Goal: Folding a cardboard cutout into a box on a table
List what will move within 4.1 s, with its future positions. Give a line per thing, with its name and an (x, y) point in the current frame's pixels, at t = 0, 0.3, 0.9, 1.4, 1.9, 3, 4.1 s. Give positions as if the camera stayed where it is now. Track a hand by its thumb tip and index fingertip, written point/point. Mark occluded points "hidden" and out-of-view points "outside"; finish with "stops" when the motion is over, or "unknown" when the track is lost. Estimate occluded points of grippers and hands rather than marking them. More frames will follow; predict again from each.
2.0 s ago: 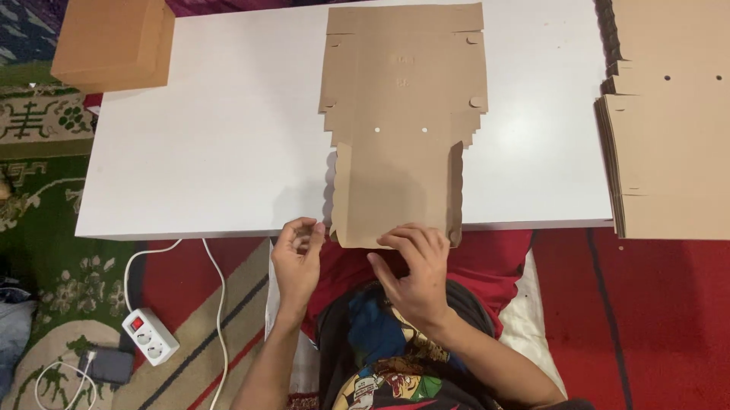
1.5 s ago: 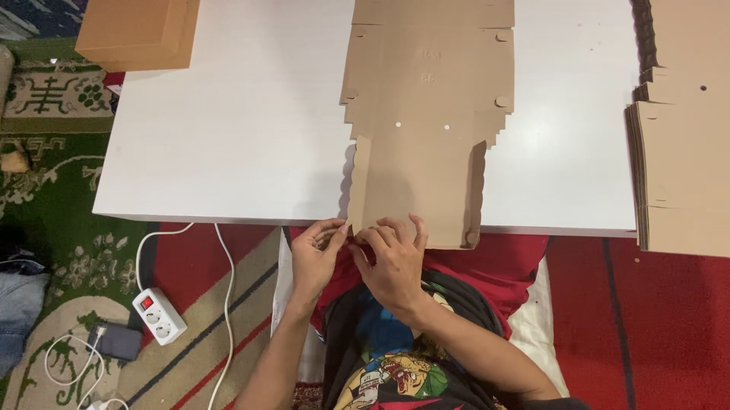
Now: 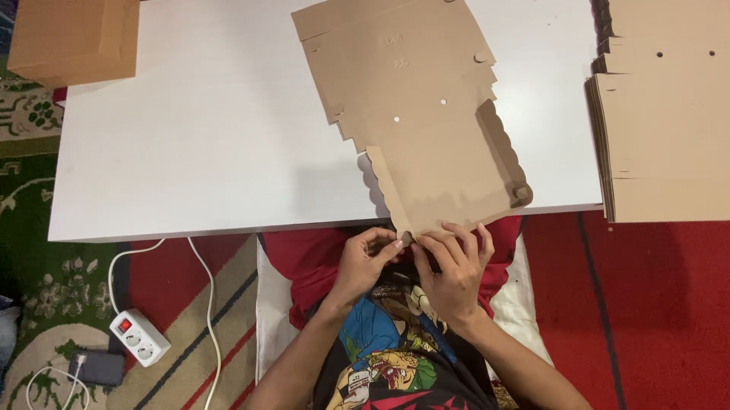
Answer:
left hand: (405, 244)/(401, 240) (414, 233)/(412, 238) (420, 228)/(416, 233) (420, 230)/(414, 232) (419, 232)/(413, 235) (420, 237)/(414, 235) (419, 236)/(409, 238)
right hand: (415, 242)/(418, 241) (429, 236)/(433, 229) (431, 234)/(434, 230) (429, 233)/(429, 232) (430, 237)/(427, 231) (429, 240)/(419, 234) (436, 241)/(420, 234)

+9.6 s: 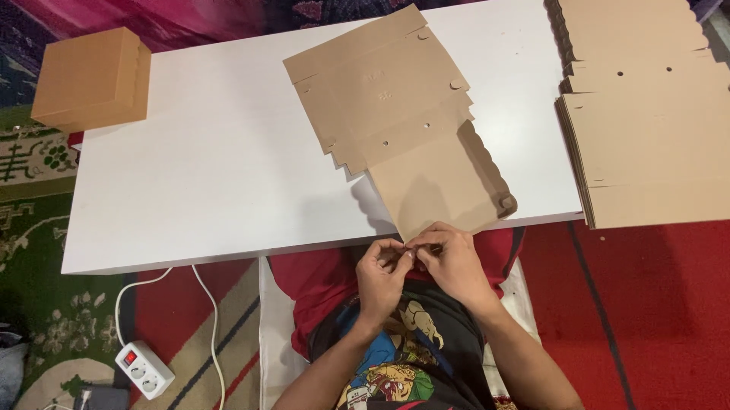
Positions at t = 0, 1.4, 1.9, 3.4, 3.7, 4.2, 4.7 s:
brown cardboard box cutout: (404, 130) (408, 138) (413, 143) (400, 132) (400, 131) (402, 129) (397, 106)
left hand: (412, 255)/(403, 249) (384, 239)/(383, 234) (345, 177)/(336, 157) (405, 257)/(394, 221) (372, 235)/(362, 201) (314, 192)/(305, 176) (368, 241)/(355, 212)
right hand: (422, 248)/(407, 246) (428, 265)/(421, 252) (426, 258)/(436, 231) (432, 181)/(449, 171) (410, 192)/(422, 171) (362, 239)/(369, 212) (420, 202)/(429, 186)

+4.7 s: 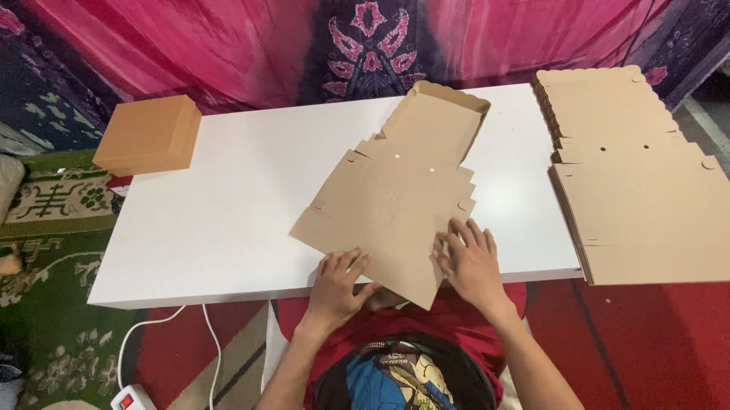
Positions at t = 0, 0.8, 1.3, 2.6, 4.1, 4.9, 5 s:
brown cardboard box cutout: (412, 167) (408, 160) (403, 160) (395, 161) stops
left hand: (382, 287)/(370, 259) (370, 286)/(356, 256) (372, 288)/(356, 256) (347, 267)/(317, 258) (390, 284)/(371, 261) (384, 300)/(379, 265) (383, 299)/(379, 264)
right hand: (431, 252)/(440, 238) (426, 274)/(440, 245) (426, 262)/(437, 240) (438, 267)/(469, 252) (413, 283)/(431, 256) (425, 287)/(431, 264) (425, 287)/(429, 256)

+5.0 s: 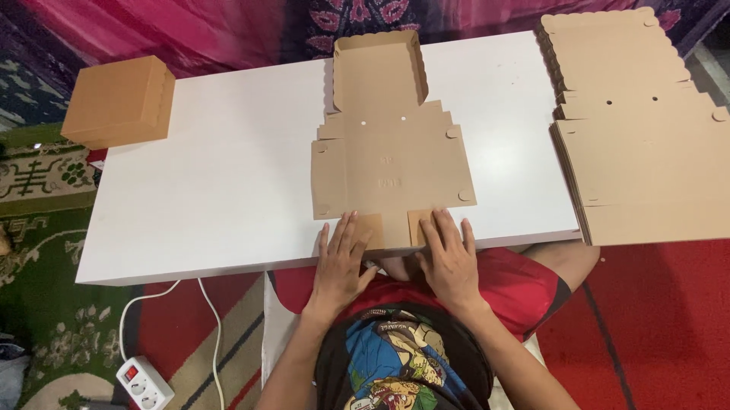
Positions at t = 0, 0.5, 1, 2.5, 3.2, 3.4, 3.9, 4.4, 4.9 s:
brown cardboard box cutout: (384, 126) (381, 125) (380, 125) (385, 140) stops
left hand: (376, 267)/(371, 232) (365, 261)/(368, 223) (370, 259)/(367, 224) (370, 271)/(360, 242) (366, 268)/(357, 241) (361, 263)/(354, 238) (357, 246)/(347, 222) (350, 222)/(344, 210) (345, 209)/(337, 203)
right hand: (419, 254)/(422, 222) (423, 254)/(420, 213) (424, 247)/(422, 214) (420, 273)/(426, 240) (427, 264)/(432, 241) (433, 259)/(436, 239) (438, 235)/(443, 217) (452, 210)/(454, 200) (451, 195)/(452, 196)

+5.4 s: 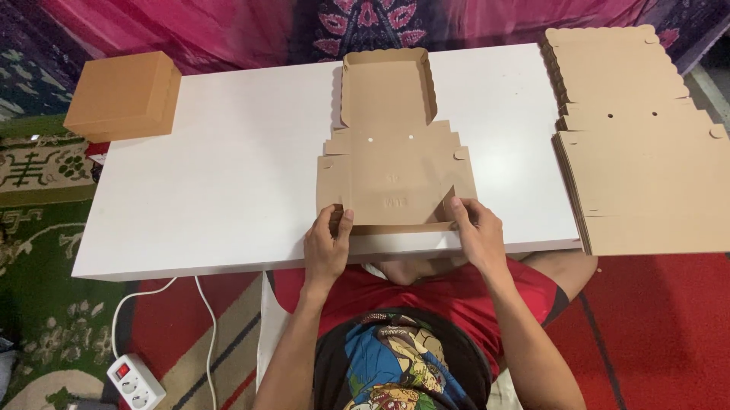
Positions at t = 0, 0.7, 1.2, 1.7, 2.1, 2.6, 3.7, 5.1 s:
brown cardboard box cutout: (391, 145) (391, 145) (391, 145) (390, 145) (390, 145) (390, 145) (412, 156) (407, 156)
left hand: (349, 210)/(346, 212) (350, 210)/(350, 212) (350, 211)/(329, 210) (354, 212)/(330, 206) (350, 212)/(334, 203) (350, 212)/(341, 200) (327, 191)/(329, 187) (370, 241)/(374, 236)
right hand: (450, 198)/(449, 205) (451, 198)/(457, 203) (446, 196)/(463, 200) (445, 198)/(462, 200) (447, 200)/(464, 194) (445, 199)/(452, 196) (405, 235)/(413, 235) (377, 245)/(386, 239)

